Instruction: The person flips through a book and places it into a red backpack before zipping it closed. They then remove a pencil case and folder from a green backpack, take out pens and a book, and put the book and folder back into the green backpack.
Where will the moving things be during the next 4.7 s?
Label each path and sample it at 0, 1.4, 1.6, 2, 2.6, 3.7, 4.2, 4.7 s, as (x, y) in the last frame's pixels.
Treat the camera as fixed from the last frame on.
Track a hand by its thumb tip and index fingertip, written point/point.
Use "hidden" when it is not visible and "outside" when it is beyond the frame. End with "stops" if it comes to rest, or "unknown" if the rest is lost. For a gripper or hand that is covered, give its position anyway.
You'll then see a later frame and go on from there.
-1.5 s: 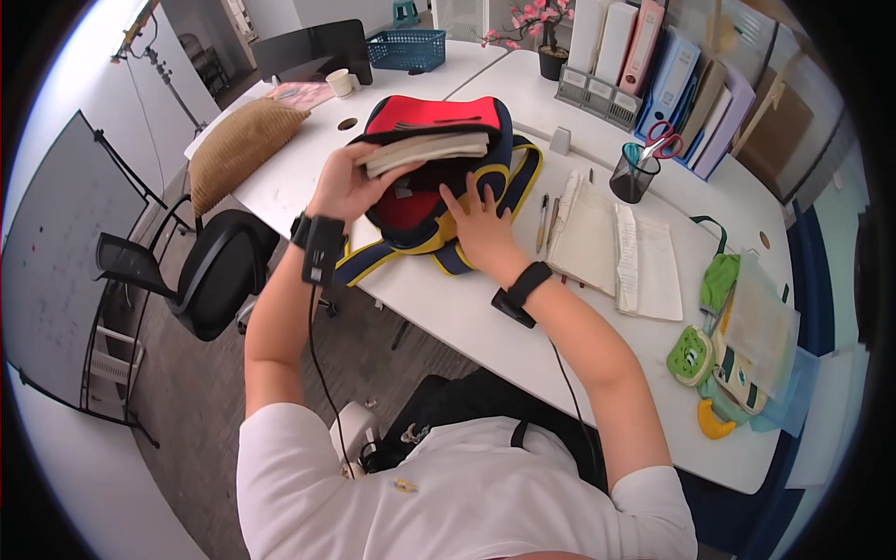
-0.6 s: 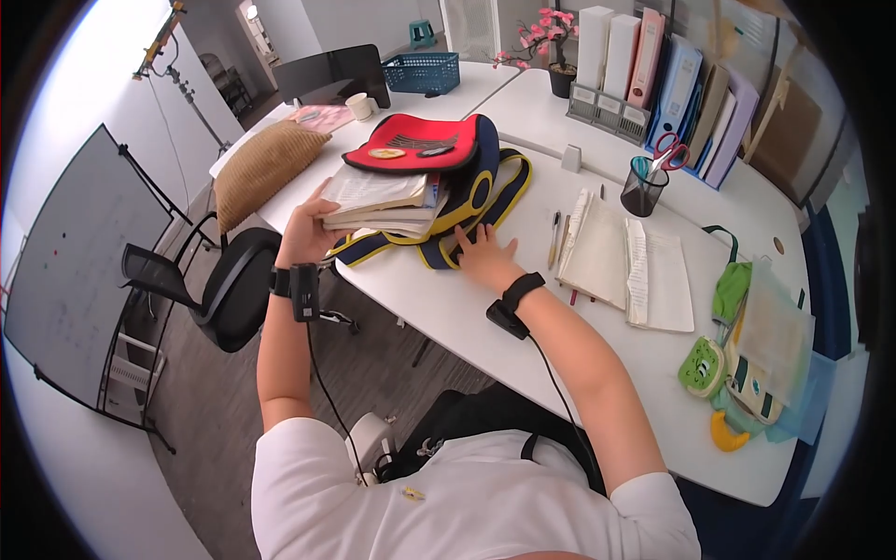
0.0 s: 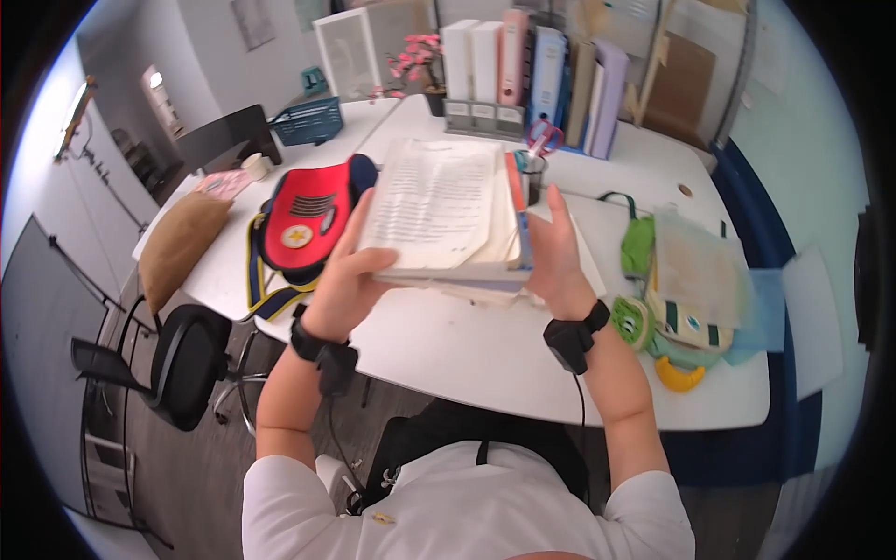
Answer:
coverless printed book: (438, 204) (678, 279) (677, 279) (684, 277) (679, 274) stops
orange and blue book: (517, 207) (720, 269) (717, 269) (721, 269) stops
stack of books with purple spiral notebook: (462, 288) (678, 334) (674, 336) (676, 328) stops
clear plastic book cover: (438, 196) (679, 277) (678, 277) (684, 271) (631, 232) (611, 237) (600, 248) (596, 257)
left hand: (388, 256)/(379, 191) (648, 329)/(657, 286) (647, 332)/(657, 288) (646, 336)/(658, 291) (618, 243)/(613, 257) (599, 239)/(596, 251) (585, 255)/(575, 265) (577, 271)/(561, 279)
right hand: (555, 183)/(483, 198) (692, 304)/(714, 302) (688, 305)/(708, 302) (709, 297)/(714, 291) (625, 305)/(637, 268) (648, 288)/(647, 261) (664, 302)/(675, 274) (675, 303)/(696, 277)

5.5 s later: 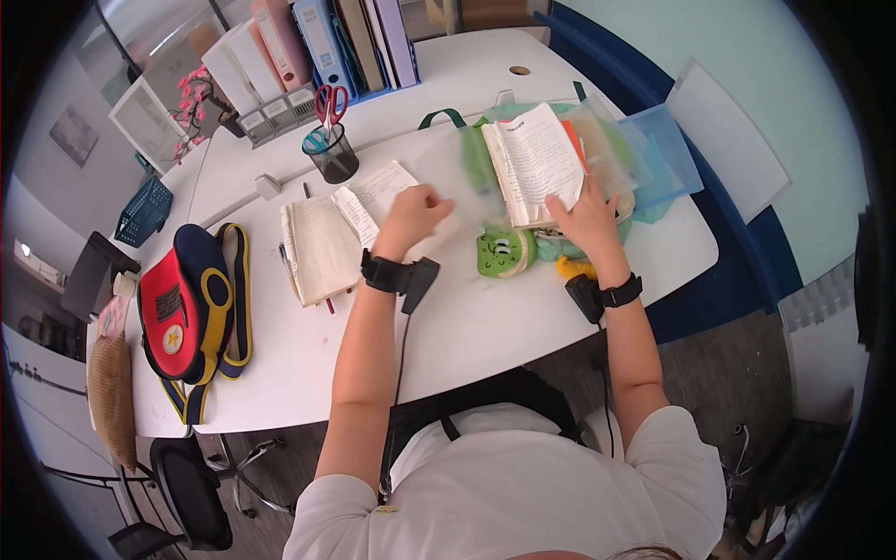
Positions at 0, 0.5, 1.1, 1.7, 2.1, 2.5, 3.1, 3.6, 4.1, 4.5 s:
coverless printed book: (538, 165) (533, 165) (477, 156) (427, 164) (390, 191) (389, 203) (388, 205) stops
orange and blue book: (573, 141) (573, 141) (573, 141) (573, 141) (573, 141) (573, 141) (573, 141) (538, 168) (534, 143) (531, 136)
clear plastic book cover: (455, 175) hidden hidden (529, 143) (623, 111) (604, 139) (593, 154) (568, 159) stops
left hand: (451, 205)/(439, 212) (515, 190)/(503, 183) (442, 191)/(433, 178) (392, 194)/(386, 182) (359, 209)/(352, 201) (361, 223)/(353, 215) (409, 210)/(403, 192) (458, 229)/(458, 219) stops
right hand: (553, 201)/(575, 173) (562, 192)/(578, 162) (551, 173)/(532, 170) (561, 157)/(547, 151) (666, 132)/(666, 117) (603, 161)/(608, 131) (568, 196)/(579, 169) (523, 227)/(529, 187) (569, 157)/(575, 156) (561, 158)/(570, 162)

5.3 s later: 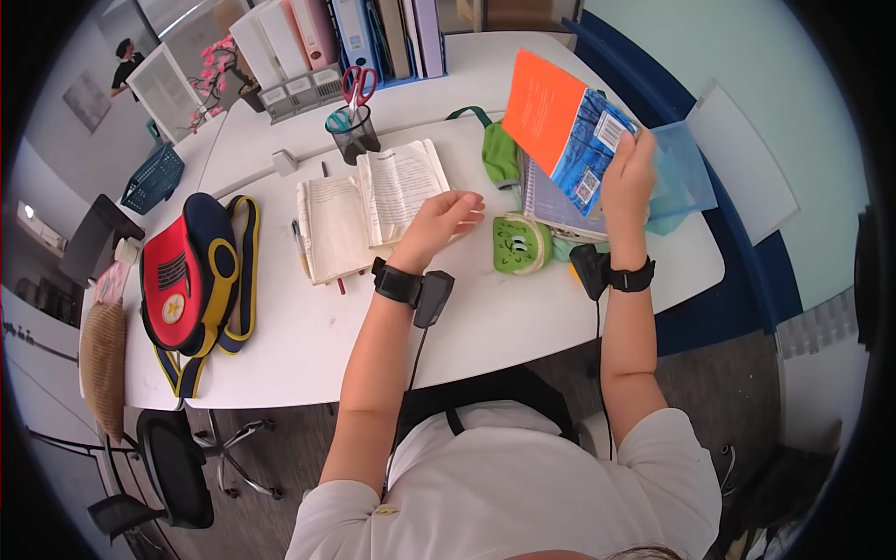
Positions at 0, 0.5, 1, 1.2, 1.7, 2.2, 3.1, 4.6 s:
orange and blue book: (567, 130) (448, 181) (448, 186) (470, 181) (466, 192) stops
teal plastic pencil case: hidden hidden hidden hidden hidden (671, 186) (682, 203) (218, 233)
left hand: (470, 196)/(480, 202) (424, 185)/(433, 169) (420, 180)/(424, 166) (424, 184)/(417, 174) (336, 231)/(311, 214) (328, 231)/(313, 215) (318, 231)/(312, 217) (195, 248)/(217, 222)
right hand: (623, 134)/(630, 124) (452, 256)/(442, 231) (481, 186)/(477, 171) (500, 183)/(502, 163) (509, 185)/(507, 154) (700, 171)/(722, 172) (712, 219)/(716, 195) (275, 270)/(265, 245)

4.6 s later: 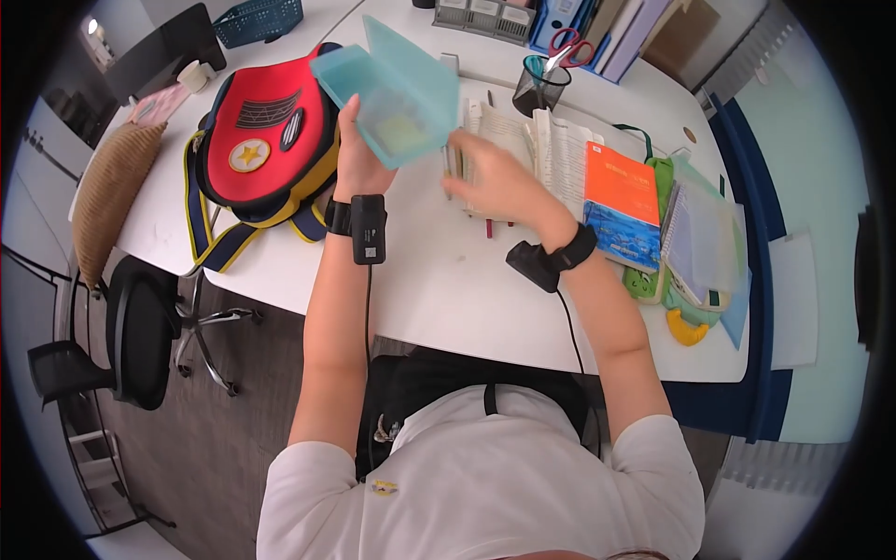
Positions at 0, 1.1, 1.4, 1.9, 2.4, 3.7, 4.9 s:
worn open notebook: (504, 140) (547, 130) (546, 133) (550, 149) (530, 156) (530, 140) (530, 140)
tan pen and white pen: hidden (411, 173) (411, 173) (411, 173) (411, 173) (411, 173) (426, 157)
left hand: (356, 95)/(390, 83) (382, 101)/(388, 90) (374, 97)/(381, 86) (369, 98)/(378, 87) (366, 96)/(377, 88) (350, 96)/(370, 85) (371, 96)/(380, 83)
right hand: (448, 176)/(446, 142) (519, 168)/(510, 157) (501, 172)/(497, 145) (521, 188)/(528, 159) (520, 224)/(514, 190) (459, 182)/(452, 164) (444, 180)/(454, 181)

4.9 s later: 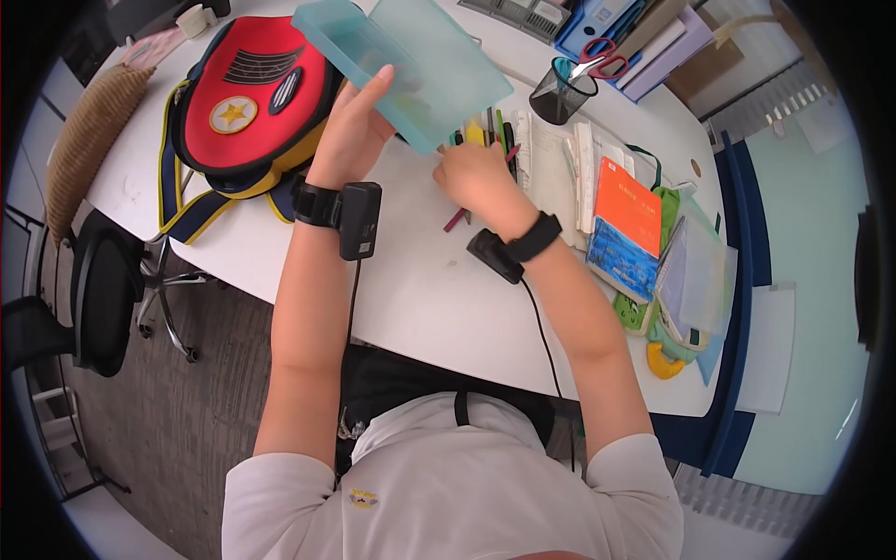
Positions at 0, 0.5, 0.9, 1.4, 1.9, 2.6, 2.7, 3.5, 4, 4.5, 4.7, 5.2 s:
teal plastic pencil case: (403, 73) (428, 80) (413, 76) (398, 65) (404, 71) (409, 69) (409, 69) (440, 85) (381, 53) (381, 55) (382, 56) (388, 57)
tan pen and white pen: (442, 151) (468, 80) (404, 85) (390, 77) (398, 81) (404, 80) (404, 80) (427, 69) (387, 53) hidden hidden hidden
bunch of brown pens: hidden hidden hidden hidden hidden (482, 151) (483, 148) (434, 77) (386, 72) stops
magenta pencil: (473, 200) (471, 201) (471, 201) (471, 201) (474, 211) (497, 218) (501, 217) (465, 206) (465, 206) (447, 210) (444, 212) (418, 223)
yellow highlighter: (475, 134) (475, 134) (475, 134) (475, 134) (475, 134) (475, 134) (475, 134) (475, 134) (475, 134) (450, 150) (445, 151) (454, 163)
left hand: (388, 67)/(400, 54) (420, 82)/(429, 67) (411, 74)/(419, 59) (397, 68)/(398, 51) (405, 71)/(403, 54) (412, 74)/(411, 57) (412, 73)/(409, 58) (441, 96)/(446, 83) (392, 64)/(378, 43) (386, 64)/(379, 45) stops
right hand: (447, 174)/(457, 176) (484, 120)/(495, 115) (479, 96)/(478, 88) (497, 162)/(499, 160) (492, 173)/(498, 167) (487, 176)/(508, 176) (491, 177)/(510, 179) (451, 110)/(465, 98) (522, 116)/(517, 114) (456, 170)/(468, 157) (440, 172)/(454, 151) (428, 198)/(444, 198)

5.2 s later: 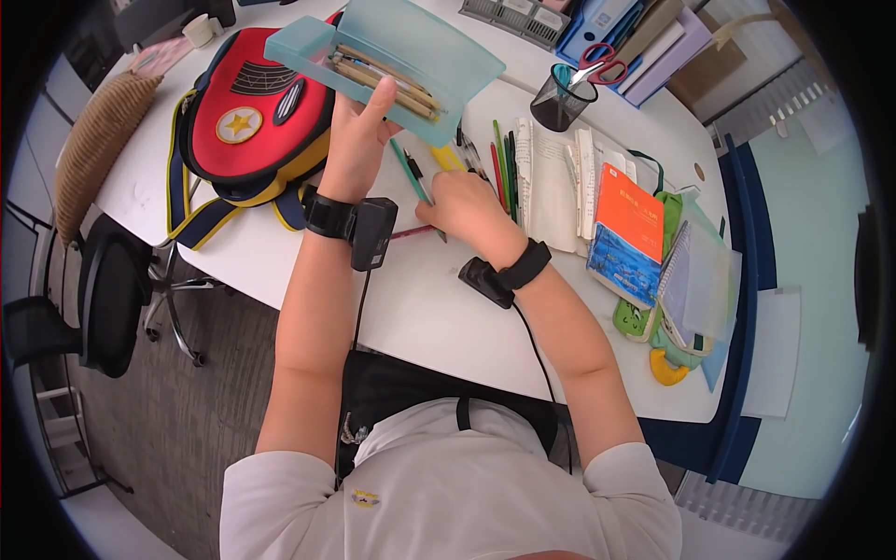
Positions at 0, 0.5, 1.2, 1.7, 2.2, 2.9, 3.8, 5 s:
teal plastic pencil case: (386, 69) (384, 69) (387, 70) (399, 71) (435, 83) (384, 76) (398, 77) (372, 78)
worn open notebook: (549, 185) (549, 185) (549, 185) (549, 185) (549, 185) (549, 185) (549, 185) (554, 163)
bunch of brown pens: (389, 90) (387, 88) (390, 89) (400, 94) (429, 77) (387, 87) (403, 94) (383, 102)
black and clear pens: (417, 171) (472, 165) (467, 165) (550, 79) (405, 85) (369, 105) (383, 105) (372, 116)
grey gel pen: (473, 157) (473, 157) (473, 157) (473, 157) (473, 157) (473, 157) (516, 58) (394, 97)
magenta pencil: (417, 231) (447, 240) stops
left hand: (390, 77)/(384, 59) (384, 74)/(383, 57) (386, 75)/(385, 58) (404, 83)/(405, 65) (434, 107)/(446, 92) (384, 100)/(380, 72) (397, 102)/(393, 76) (368, 87)/(358, 67)
right hand: (429, 207)/(445, 207) (488, 163)/(494, 166) (479, 187)/(490, 187) (539, 128)/(546, 123) (445, 133)/(444, 127) (517, 132)/(511, 123) (525, 121)/(539, 116) (528, 198)/(520, 186)

